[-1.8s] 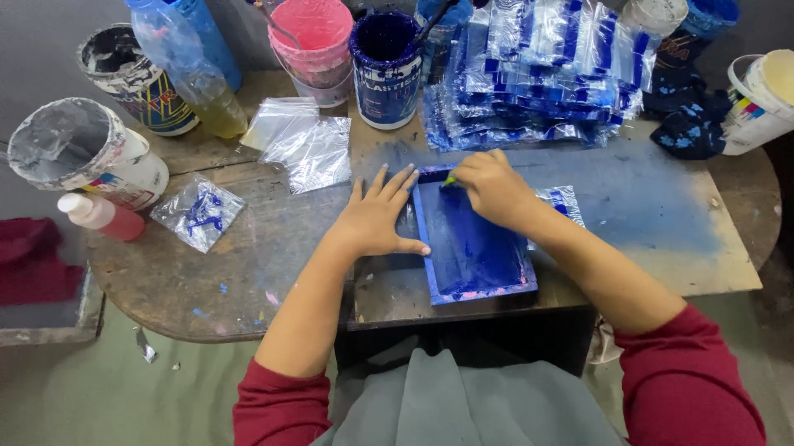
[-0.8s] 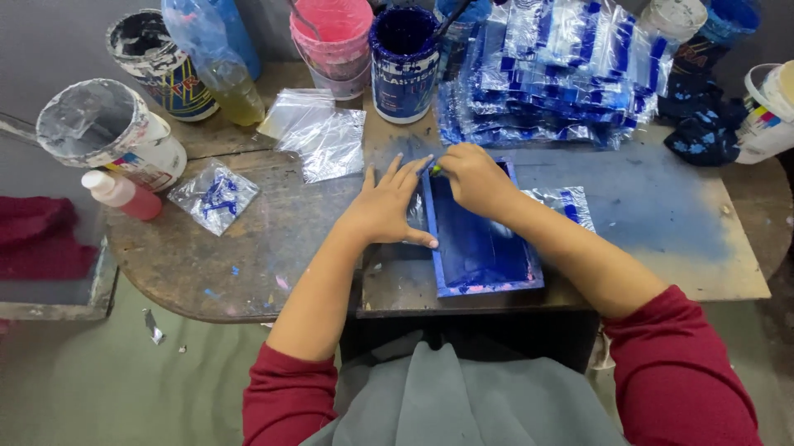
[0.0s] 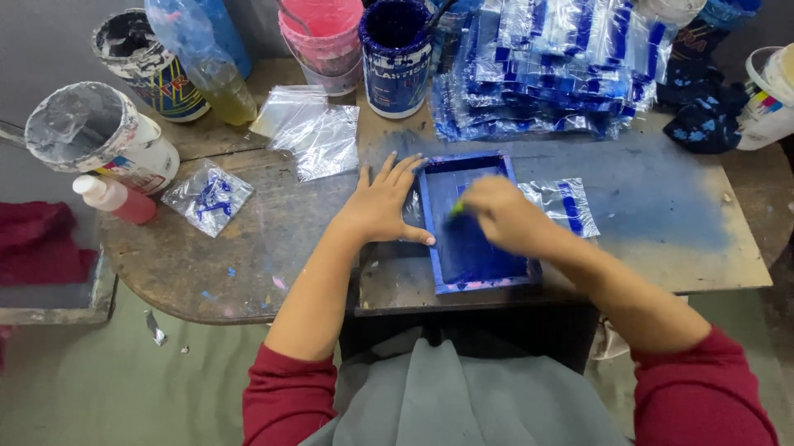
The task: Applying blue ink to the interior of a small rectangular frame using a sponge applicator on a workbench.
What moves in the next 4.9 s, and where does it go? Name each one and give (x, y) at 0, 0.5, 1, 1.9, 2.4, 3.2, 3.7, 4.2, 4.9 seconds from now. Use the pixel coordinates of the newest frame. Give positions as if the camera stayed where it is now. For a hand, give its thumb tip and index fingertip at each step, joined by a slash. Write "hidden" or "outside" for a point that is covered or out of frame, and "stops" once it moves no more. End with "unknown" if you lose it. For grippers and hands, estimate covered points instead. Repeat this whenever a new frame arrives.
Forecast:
yellow-green sponge applicator: (458, 207) (462, 227) (478, 191) (509, 273) (491, 231) stops
left hand: (440, 245)/(423, 161) (438, 243)/(423, 165) (438, 244)/(424, 168) (439, 243)/(423, 167) (431, 201)/(403, 189) (427, 201)/(409, 210) (436, 219)/(412, 226) (434, 213)/(409, 217) (423, 210)/(402, 219)
right hand: (470, 206)/(461, 212) (477, 230)/(467, 233) (491, 188)/(481, 190) (506, 289)/(494, 278) (595, 202)/(592, 189) (589, 208)/(582, 196) stops

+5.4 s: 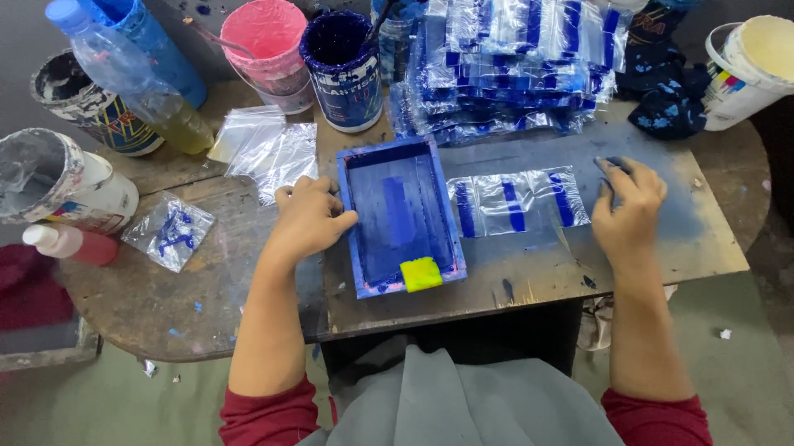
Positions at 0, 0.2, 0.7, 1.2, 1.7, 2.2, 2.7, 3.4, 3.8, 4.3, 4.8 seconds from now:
yellow-green sponge applicator: (421, 274) (421, 274) (421, 274) (421, 274) (421, 274) (421, 274) (421, 274) (421, 274) (406, 265) (382, 195) (395, 249)
blue rectangular screen-printing frame: (399, 216) (401, 218) (375, 203) (414, 218) (421, 219) (421, 214) stops
left hand: (351, 210)/(334, 237) (360, 214)/(342, 223) (326, 205)/(311, 216) (376, 212)/(355, 223) (383, 212)/(361, 226) (380, 210)/(361, 224) (379, 210)/(362, 221) (371, 207)/(346, 207) (387, 252)/(365, 171) stops
right hand: (609, 188)/(599, 159) (571, 173)/(562, 157) (472, 146)/(460, 134) (469, 165)/(460, 153) (470, 169)/(460, 152) (467, 167)/(459, 155) (465, 172)/(456, 160) (468, 187)/(460, 179) (450, 285)/(434, 266) (423, 192)/(417, 193) (441, 250)/(432, 246)

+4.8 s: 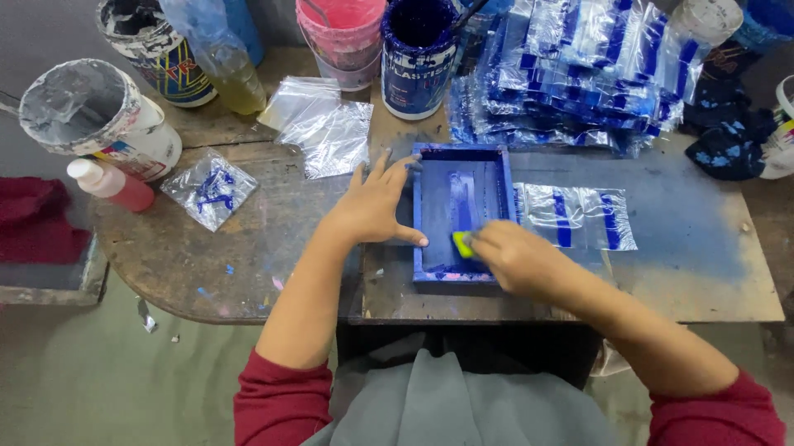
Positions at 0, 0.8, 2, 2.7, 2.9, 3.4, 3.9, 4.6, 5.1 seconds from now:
yellow-green sponge applicator: (464, 244) (480, 212) (465, 236) (469, 250) (469, 257) (448, 177) (457, 256) (429, 203) (439, 246)
right hand: (480, 253)/(470, 247) (500, 218)/(484, 212) (482, 237)/(475, 237) (490, 248)/(471, 248) (493, 254)/(475, 255) (462, 176)/(451, 177) (472, 257)/(460, 254) (445, 203)/(434, 203) (455, 246)/(440, 245)

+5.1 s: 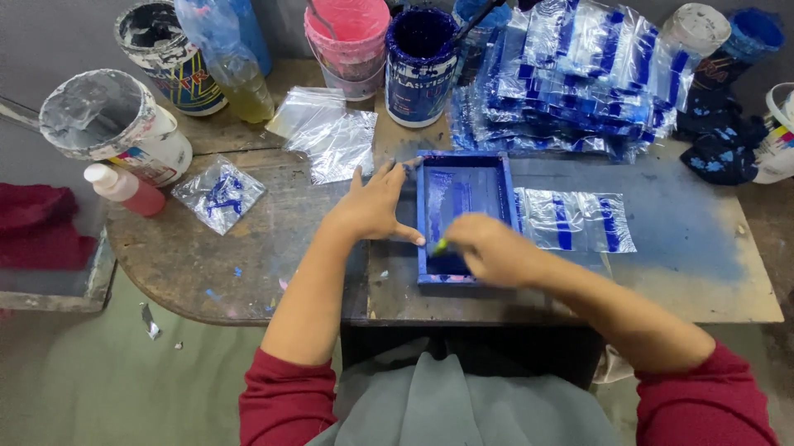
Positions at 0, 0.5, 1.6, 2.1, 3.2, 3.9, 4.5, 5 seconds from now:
yellow-green sponge applicator: (440, 247) (434, 180) (456, 196) (469, 257) (486, 228) (485, 223) (447, 258) (457, 188)
right hand: (456, 248)/(442, 247) (449, 179)/(438, 181) (473, 196)/(463, 195) (486, 256)/(475, 257) (502, 230)/(485, 231) (505, 224)/(490, 222) (453, 269)/(446, 259) (472, 192)/(466, 188)

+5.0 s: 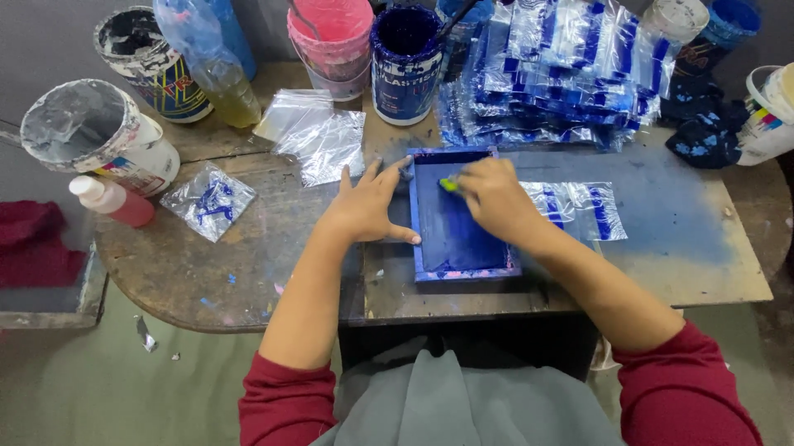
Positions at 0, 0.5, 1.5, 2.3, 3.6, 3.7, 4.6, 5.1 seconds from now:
yellow-green sponge applicator: (448, 185) (465, 235) (468, 250) (457, 254) (453, 180) (443, 161) (434, 174) (434, 248)
left hand: (424, 243)/(409, 163) (425, 244)/(408, 164) (425, 224)/(408, 153) (425, 224)/(407, 156) (426, 224)/(407, 158) (425, 222)/(407, 157) (423, 233)/(407, 157) (425, 231)/(406, 158)
right hand: (463, 188)/(457, 184) (482, 241)/(474, 234) (490, 246)/(471, 250) (478, 256)/(458, 255) (468, 181)/(457, 183) (457, 162)/(447, 163) (448, 176)/(439, 177) (447, 250)/(433, 250)

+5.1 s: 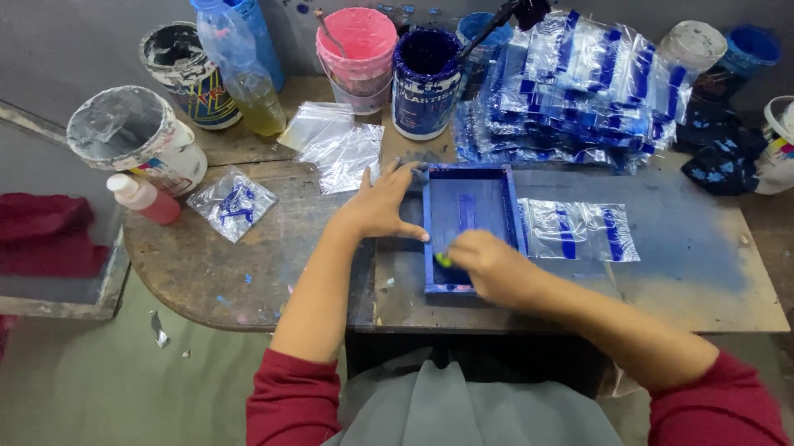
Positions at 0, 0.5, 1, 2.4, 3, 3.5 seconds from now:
yellow-green sponge applicator: (444, 259) (463, 175) (468, 275) (488, 184) (489, 233) (493, 260)
right hand: (457, 261)/(444, 261) (479, 174)/(468, 173) (485, 274)/(465, 273) (509, 186)/(494, 189) (507, 236)/(493, 231) (517, 266)/(498, 266)

